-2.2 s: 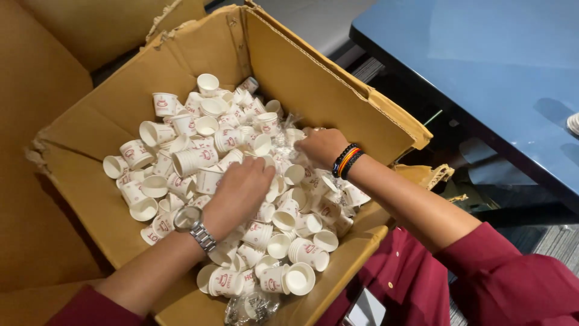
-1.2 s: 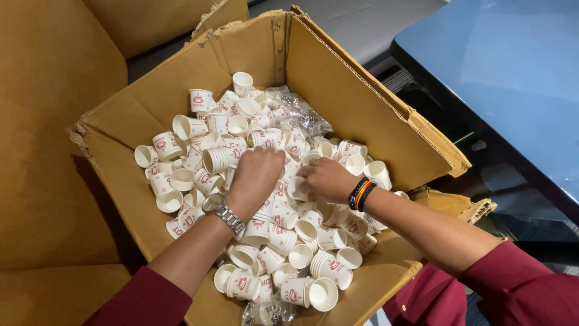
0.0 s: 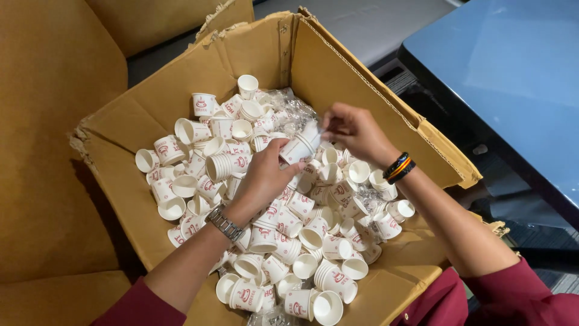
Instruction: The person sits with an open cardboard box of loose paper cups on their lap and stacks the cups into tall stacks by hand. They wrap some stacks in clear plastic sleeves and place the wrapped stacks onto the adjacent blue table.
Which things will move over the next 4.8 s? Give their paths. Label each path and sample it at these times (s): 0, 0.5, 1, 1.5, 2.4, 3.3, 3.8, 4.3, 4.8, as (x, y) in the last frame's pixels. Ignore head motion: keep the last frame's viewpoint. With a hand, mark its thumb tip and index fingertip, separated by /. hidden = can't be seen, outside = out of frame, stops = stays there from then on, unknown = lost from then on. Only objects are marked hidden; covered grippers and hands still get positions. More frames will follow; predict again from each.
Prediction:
tall stack of paper cups: (297, 149) (281, 147) (281, 138) (290, 150) (222, 101) (295, 149) (304, 159) (296, 151) (299, 153)
left hand: (302, 166)/(287, 144) (294, 145)/(275, 134) (299, 142)/(284, 123) (296, 155)/(284, 127) (242, 93)/(216, 88) (313, 162)/(291, 126) (323, 172)/(320, 123) (309, 158)/(293, 128) (311, 165)/(283, 106)
right hand: (323, 135)/(324, 129) (316, 156)/(314, 149) (311, 139)/(299, 140) (311, 163)/(315, 138) (256, 167)/(239, 163) (341, 134)/(345, 131) (319, 156)/(316, 155) (313, 147)/(317, 132) (321, 129)/(319, 119)

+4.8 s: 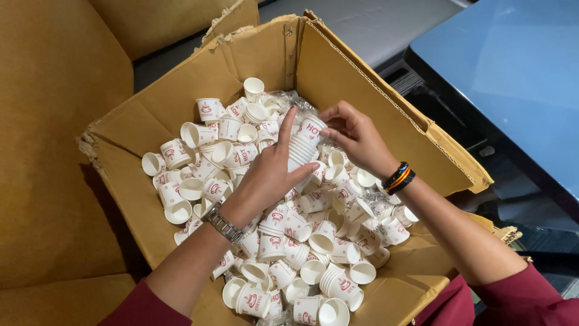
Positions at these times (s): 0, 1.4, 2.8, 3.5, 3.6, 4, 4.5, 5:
tall stack of paper cups: (300, 154) (301, 150) (291, 141) (297, 139) (284, 121) (278, 120) (302, 142) (305, 148)
short stack of paper cups: (274, 220) (274, 220) (274, 220) (274, 220) (274, 220) (309, 166) (355, 94) hidden
left hand: (313, 165)/(285, 106) (311, 172)/(300, 113) (304, 155)/(283, 110) (307, 163)/(303, 105) (300, 143)/(281, 93) (294, 132)/(263, 83) (308, 160)/(302, 102) (313, 171)/(297, 102)
right hand: (323, 129)/(321, 120) (317, 134)/(309, 122) (311, 138)/(315, 126) (324, 132)/(301, 130) (320, 135)/(314, 120) (285, 221)/(273, 217) (366, 98)/(363, 87) (335, 131)/(320, 137)

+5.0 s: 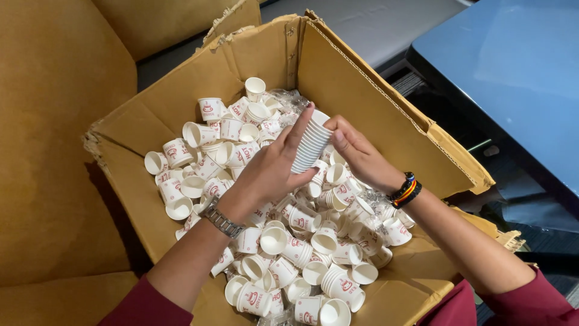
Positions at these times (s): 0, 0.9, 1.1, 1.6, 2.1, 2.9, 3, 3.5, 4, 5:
tall stack of paper cups: (308, 148) (306, 137) (309, 146) (292, 119) (301, 131) (318, 157) (318, 156) (318, 148) (323, 148) (302, 121)
white paper cup with red print: hidden (352, 107) (326, 115) hidden hidden hidden hidden hidden hidden hidden
left hand: (316, 171)/(300, 102) (314, 159)/(296, 93) (312, 171)/(296, 103) (304, 147)/(273, 79) (300, 159)/(287, 112) (318, 180)/(326, 131) (317, 180)/(325, 132) (316, 172)/(324, 123) (315, 175)/(323, 127) (305, 139)/(266, 90)
right hand: (339, 131)/(324, 137) (360, 104)/(359, 100) (332, 132)/(329, 132) (306, 181)/(292, 159) (361, 99)/(355, 99) (348, 157)/(347, 163) (346, 156)/(345, 163) (347, 137)/(339, 136) (358, 128)/(361, 138) (325, 155)/(330, 124)

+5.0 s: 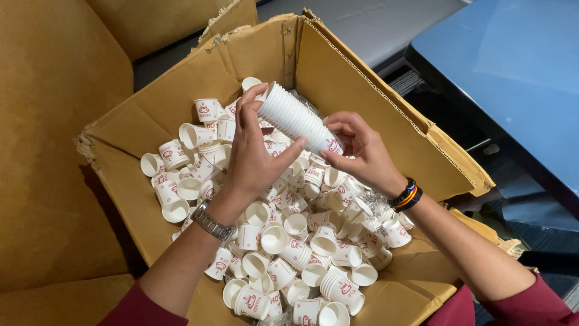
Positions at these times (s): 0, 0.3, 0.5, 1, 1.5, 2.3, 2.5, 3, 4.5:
tall stack of paper cups: (299, 120) (303, 126) (306, 129) (308, 132) (311, 136) (313, 138) (315, 139) (316, 141) (317, 145)
left hand: (303, 138)/(263, 89) (311, 147)/(273, 106) (316, 151)/(280, 110) (318, 154)/(283, 115) (318, 158)/(288, 119) (318, 162)/(292, 127) (319, 164)/(293, 132) (318, 169)/(294, 131) (321, 173)/(301, 138)
right hand: (323, 154)/(329, 122) (323, 149)/(328, 126) (322, 151)/(327, 124) (323, 150)/(323, 127) (325, 148)/(324, 129) (323, 148)/(325, 132) (324, 147)/(325, 133) (323, 148)/(325, 135) (327, 141)/(325, 140)

